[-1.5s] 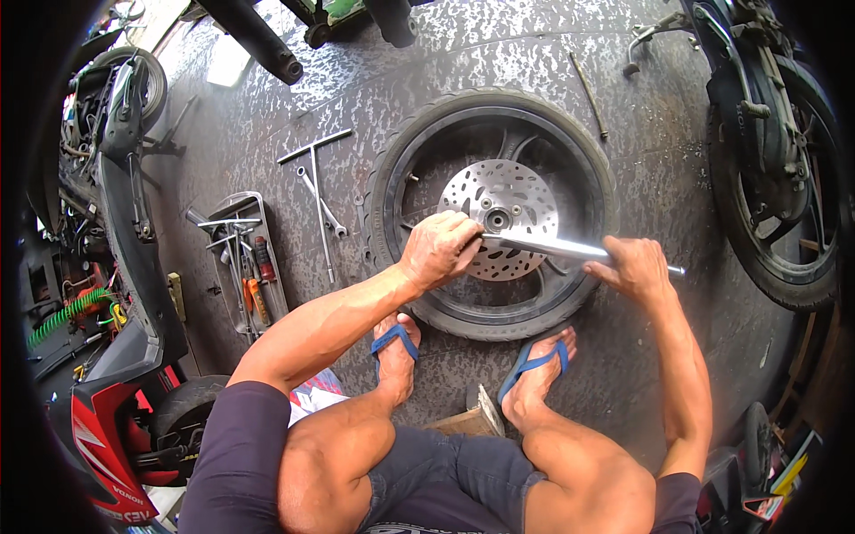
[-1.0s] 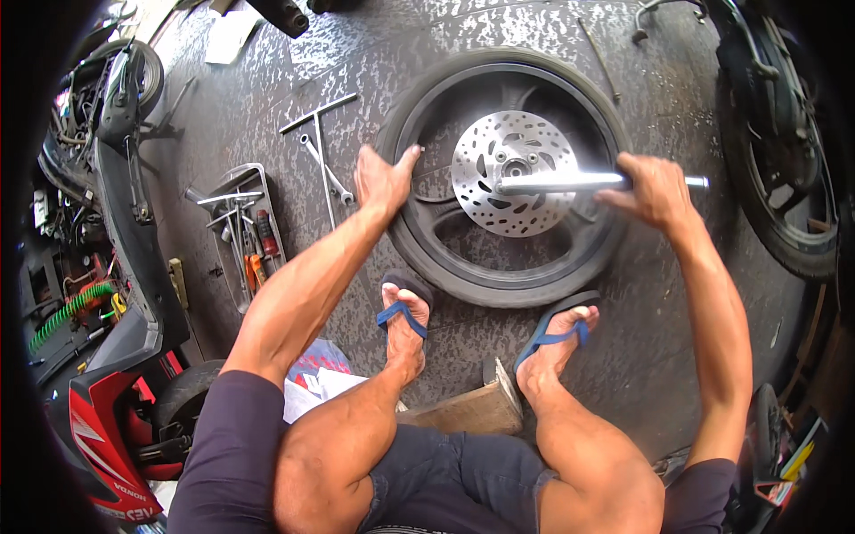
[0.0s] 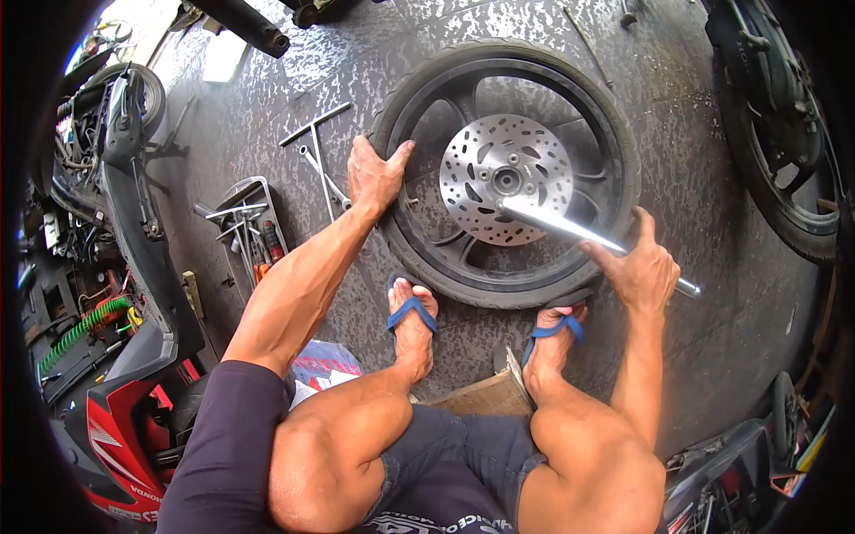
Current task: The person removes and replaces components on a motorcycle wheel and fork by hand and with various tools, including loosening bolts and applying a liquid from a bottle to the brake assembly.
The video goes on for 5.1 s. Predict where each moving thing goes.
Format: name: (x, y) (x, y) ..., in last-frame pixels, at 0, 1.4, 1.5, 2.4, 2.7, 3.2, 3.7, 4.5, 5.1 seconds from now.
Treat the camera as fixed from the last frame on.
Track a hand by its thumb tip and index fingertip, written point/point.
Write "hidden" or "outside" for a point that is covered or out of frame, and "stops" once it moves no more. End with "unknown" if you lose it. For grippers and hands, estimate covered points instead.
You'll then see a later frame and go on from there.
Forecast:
chrome metal pipe: (598, 243) (624, 202) (643, 214) (663, 277) (657, 271) (642, 270) (667, 273) (657, 279) (402, 200)
left hand: (410, 145)/(369, 142) (506, 211)/(506, 191) (508, 211)/(504, 201) (554, 200)/(537, 199) (547, 201)/(530, 198) (552, 201)/(534, 198) (578, 199)/(564, 201) (584, 211)/(572, 210) (416, 174)/(416, 188)
right hand: (594, 233)/(639, 215) (642, 177)/(654, 185) (664, 196)/(670, 198) (674, 298)/(650, 310) (674, 295)/(647, 307) (660, 295)/(629, 310) (676, 303)/(649, 318) (666, 308)/(640, 325) (514, 283)/(512, 243)

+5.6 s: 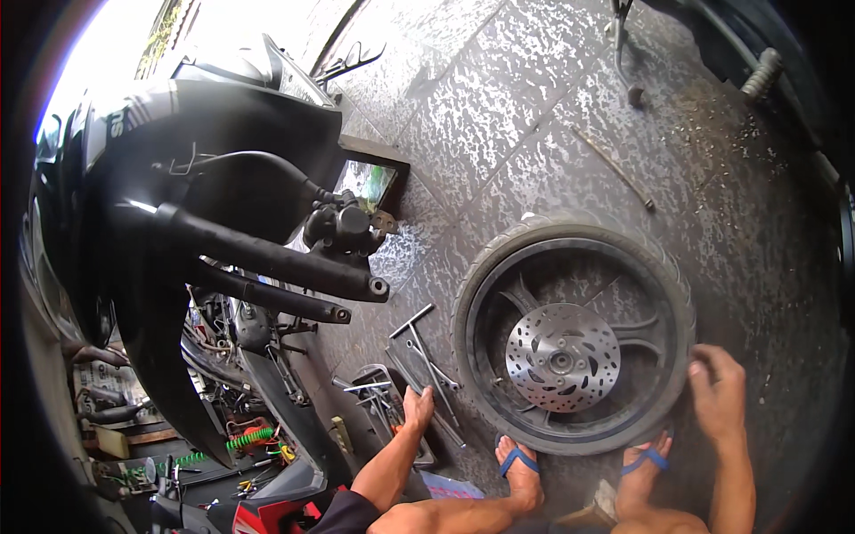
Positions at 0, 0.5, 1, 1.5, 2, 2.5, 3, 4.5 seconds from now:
chrome metal pipe: (425, 398) (443, 404) (443, 390) stops
left hand: (428, 386)/(422, 385) (440, 386)/(428, 387) (326, 352)/(345, 335) (454, 440)/(459, 436) (511, 463)/(513, 458) (475, 425)/(479, 422) (474, 418)/(482, 415) outside
right hand: (695, 367)/(697, 350) (715, 338)/(717, 323) (700, 291)/(704, 263) (205, 438)/(162, 389) (193, 387)/(128, 328) (238, 72)/outside (485, 174)/(524, 134) (751, 434)/(768, 370)

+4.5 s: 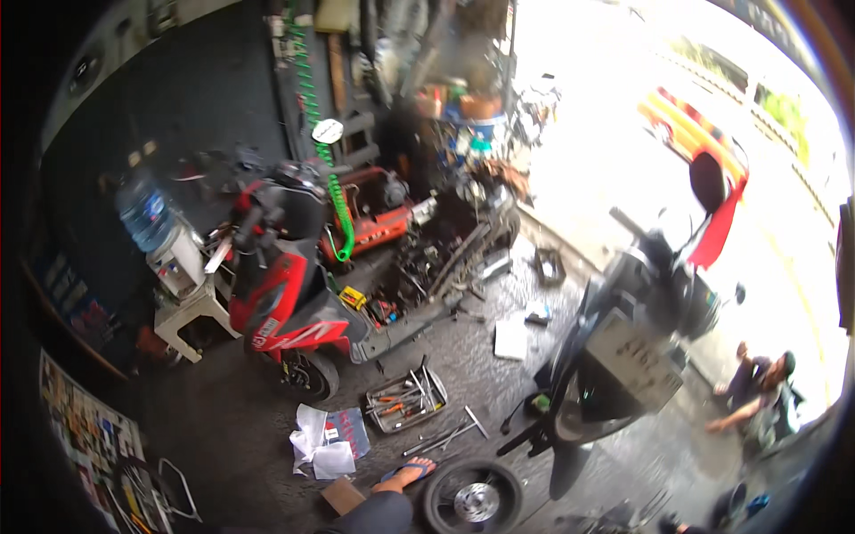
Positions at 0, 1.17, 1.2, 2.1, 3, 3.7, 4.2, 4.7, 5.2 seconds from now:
long bent metal wrench: hidden hidden hidden (242, 256) hidden (250, 276) hidden hidden hidden
left hand: (357, 484)/(352, 482) (147, 376)/(150, 381) (150, 382)/(153, 386) (152, 380)/(153, 388) (200, 243)/(203, 251) (249, 267)/(249, 269) (246, 247)/(241, 249) (268, 210)/(265, 212) (276, 193)/(272, 196)
right hand: outside (222, 333)/(225, 331) (222, 322)/(225, 321) (251, 248)/(253, 249) (190, 262)/(195, 264) (317, 241)/(322, 249) (340, 212)/(341, 218) (434, 120)/(445, 120) (444, 118)/(455, 123)

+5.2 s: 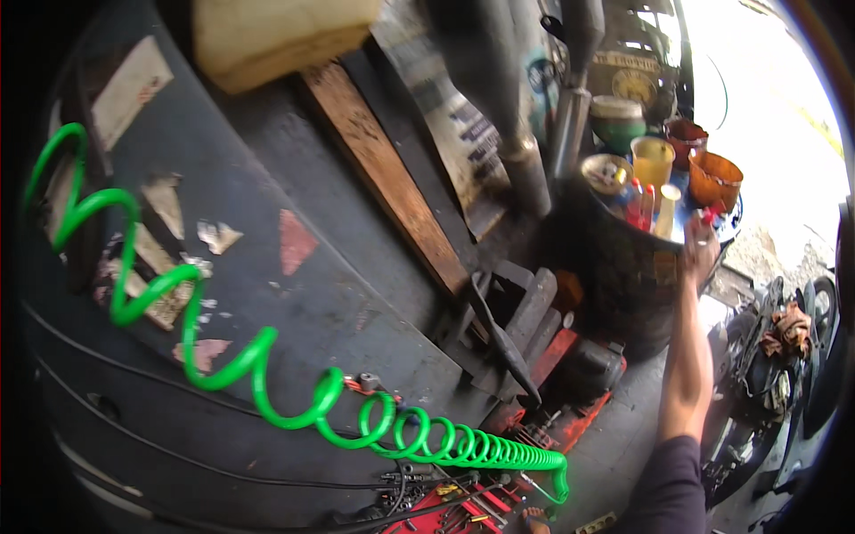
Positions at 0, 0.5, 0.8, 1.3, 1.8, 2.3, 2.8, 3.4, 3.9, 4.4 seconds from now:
white bottle with red nozzle: (704, 224) (601, 476) outside hidden hidden hidden hidden hidden hidden hidden
left hand: (441, 518)/(433, 518) outside outside outside unknown
right hand: (692, 227)/(706, 228) (593, 455)/(608, 458) outside unknown

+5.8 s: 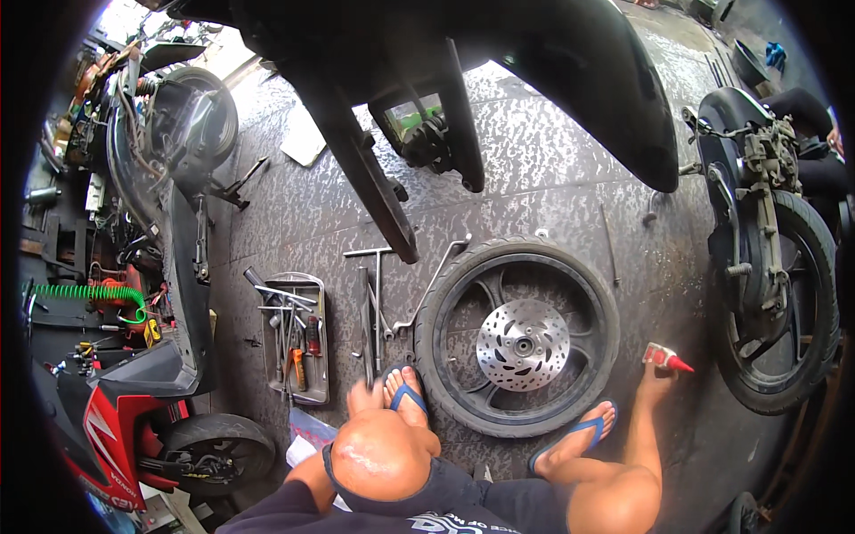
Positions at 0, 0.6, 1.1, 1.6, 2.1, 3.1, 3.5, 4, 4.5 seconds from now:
long axle bolt: (611, 246) (611, 246) (611, 246) (611, 246) (610, 239) (450, 316) (372, 331) (360, 300) (366, 342)
left hand: (384, 376)/(371, 379) (409, 393)/(397, 391) (388, 369)/(382, 364) (389, 316)/(384, 314) (405, 301)/(397, 304) (382, 296)/(390, 301) (327, 358)/(348, 350) (277, 331)/(297, 323) (316, 318)/(333, 316)
right hand: (653, 360)/(669, 362) (617, 379)/(618, 379) (639, 318)/(639, 315) (649, 295)/(657, 289) (615, 269)/(622, 270) (491, 364)/(478, 378) (373, 380)/(359, 371) (321, 327)/(313, 323) (359, 349)/(346, 346)

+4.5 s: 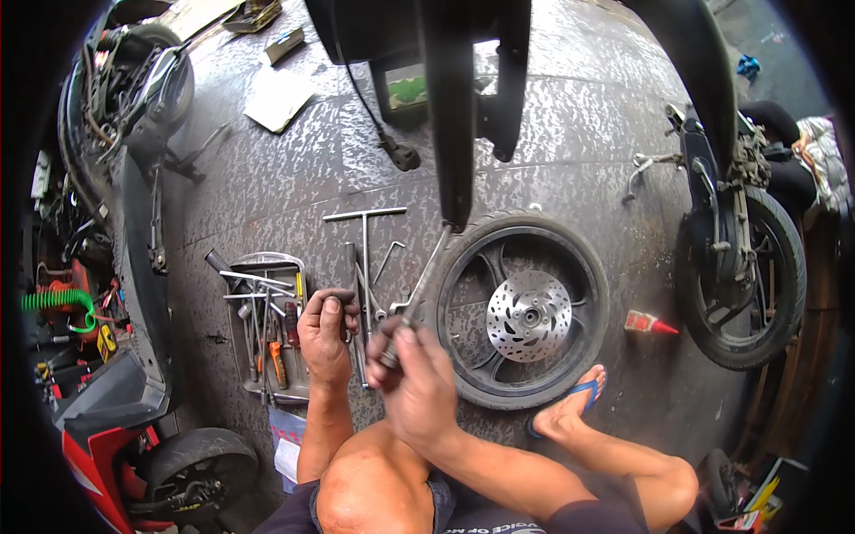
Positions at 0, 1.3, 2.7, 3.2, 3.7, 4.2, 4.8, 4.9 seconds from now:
silver L-shaped hex key: (387, 259) (387, 259) (387, 259) (387, 259) (387, 259) (387, 259) (404, 231) (406, 228)
long axle bolt: (407, 320) (447, 218) (468, 207) (470, 206) (483, 186) hidden hidden hidden
left hand: (327, 297)/(344, 294) (408, 277)/(384, 281) (436, 264)/(414, 275) (444, 261)/(418, 273) (468, 239)/(436, 251) (474, 313)/(459, 315) (401, 245)/(395, 244) (411, 236)/(404, 237)
right hand: (405, 330)/(385, 329) (423, 251)/(402, 250) (498, 147)/(502, 151) (501, 148)/(504, 153) (554, 132)/(528, 141) (574, 245)/(567, 248) (579, 300)/(576, 303) (583, 304)/(581, 308)

